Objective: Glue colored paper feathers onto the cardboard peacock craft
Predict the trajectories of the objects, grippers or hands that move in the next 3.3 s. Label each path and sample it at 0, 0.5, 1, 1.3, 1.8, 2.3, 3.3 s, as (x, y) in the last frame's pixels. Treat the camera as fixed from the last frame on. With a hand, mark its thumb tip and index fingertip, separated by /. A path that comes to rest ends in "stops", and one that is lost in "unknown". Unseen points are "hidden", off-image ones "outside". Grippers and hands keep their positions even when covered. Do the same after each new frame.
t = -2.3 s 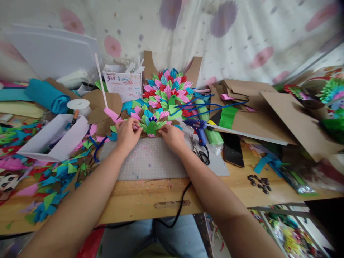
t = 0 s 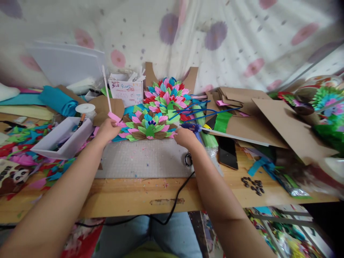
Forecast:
left hand: (122, 129)/(117, 124) (138, 138)/(142, 137) (143, 141)/(145, 140) (140, 143)/(147, 141) (140, 142)/(147, 140) (140, 144)/(147, 143) (119, 122)/(117, 119)
right hand: (175, 135)/(175, 137) (166, 135)/(163, 133) (161, 140)/(157, 140) (160, 141)/(156, 141) (160, 141)/(157, 141) (160, 142)/(157, 143) (168, 139)/(168, 128)

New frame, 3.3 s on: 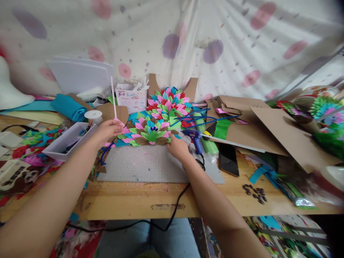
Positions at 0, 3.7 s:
left hand: (124, 127)/(122, 125) (129, 132)/(125, 129)
right hand: (170, 144)/(170, 134) (183, 134)/(179, 125)

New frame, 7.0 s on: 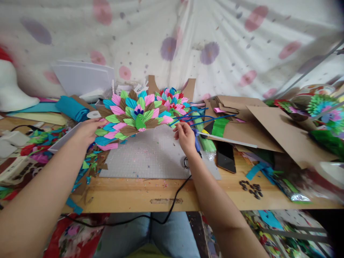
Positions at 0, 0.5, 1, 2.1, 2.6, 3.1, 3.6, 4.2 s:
paper-feathered cardboard peacock craft: (138, 115) (148, 127) stops
left hand: (109, 123)/(109, 120) (125, 130)/(122, 126) (128, 132)/(124, 124) (167, 168)/(167, 151) (120, 162)/(124, 161) (127, 132)/(129, 123) (127, 129)/(127, 130) (125, 131)/(126, 124)
right hand: (178, 125)/(176, 127) (170, 133)/(171, 140) (165, 137)/(169, 144) (173, 131)/(176, 140) (170, 132)/(175, 141) (171, 134)/(171, 137) (172, 124)/(173, 124) (177, 119)/(177, 118)

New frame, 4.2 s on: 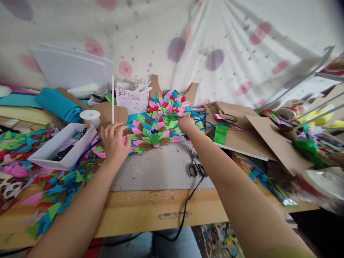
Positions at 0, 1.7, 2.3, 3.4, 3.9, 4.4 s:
blue pipe cleaner: hidden (143, 135) (142, 136) (140, 130) (121, 129) (127, 128)
blue pipe cleaner: hidden hidden (140, 118) (141, 110) (189, 118) (190, 117)
left hand: (128, 136)/(130, 128) (145, 141)/(150, 141) (145, 140)/(151, 133) (143, 133)/(146, 128) (129, 130)/(131, 130) (136, 133)/(138, 133)

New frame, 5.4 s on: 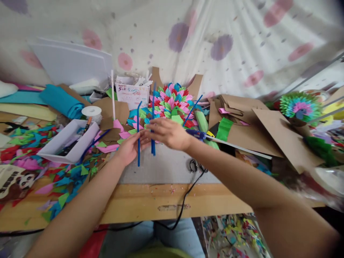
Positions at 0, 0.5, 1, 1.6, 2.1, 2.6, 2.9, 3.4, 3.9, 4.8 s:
blue pipe cleaner: (139, 133) (144, 134) (145, 136) (151, 135) (151, 135) (158, 136) (167, 131) (172, 134) (165, 127) (164, 128)
bunch of blue pipe cleaners: (153, 122) (143, 130) (145, 131) (153, 127) (153, 128) (168, 133) (174, 124) (185, 123) (194, 113) (191, 125)
left hand: (142, 133)/(145, 132) (150, 137)/(152, 134) (152, 140)/(152, 137) (157, 145)/(158, 139) (159, 145)/(159, 138) (162, 148)/(163, 140) (161, 150)/(164, 145) (153, 143)/(155, 146) (147, 143)/(148, 142) unknown
right hand: (156, 134)/(148, 135) (156, 149)/(144, 141) (155, 152)/(155, 145) (150, 154)/(155, 146) (151, 153)/(154, 144) (158, 144)/(162, 138) (161, 144)/(164, 144) (172, 128)/(175, 134) (187, 107)/(191, 100) (190, 163)/(191, 156)

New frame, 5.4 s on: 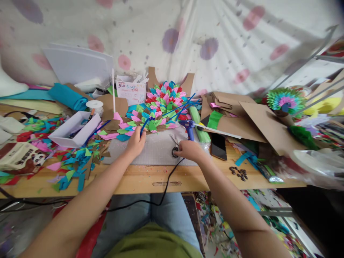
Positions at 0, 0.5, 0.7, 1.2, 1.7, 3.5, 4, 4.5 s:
blue pipe cleaner: (157, 118) (160, 119) (160, 119) (158, 117) (160, 117) (169, 108) (174, 107) (173, 106)
bunch of blue pipe cleaners: (181, 114) (181, 114) (181, 114) (181, 114) (181, 114) (183, 106) stops
black-handled scissors: (176, 148) (180, 143) (178, 141) (164, 136) (146, 140) (160, 125) (171, 122) (173, 121)
blue hot glue gun: (189, 128) (189, 128) (193, 128) (192, 136) stops
right hand: (176, 152)/(180, 150) (179, 146)/(182, 146) (178, 140)/(181, 140) (162, 136)/(166, 134) (174, 133)/(175, 133) (183, 106)/(186, 107) (190, 106)/(188, 104) (191, 100)/(190, 102)

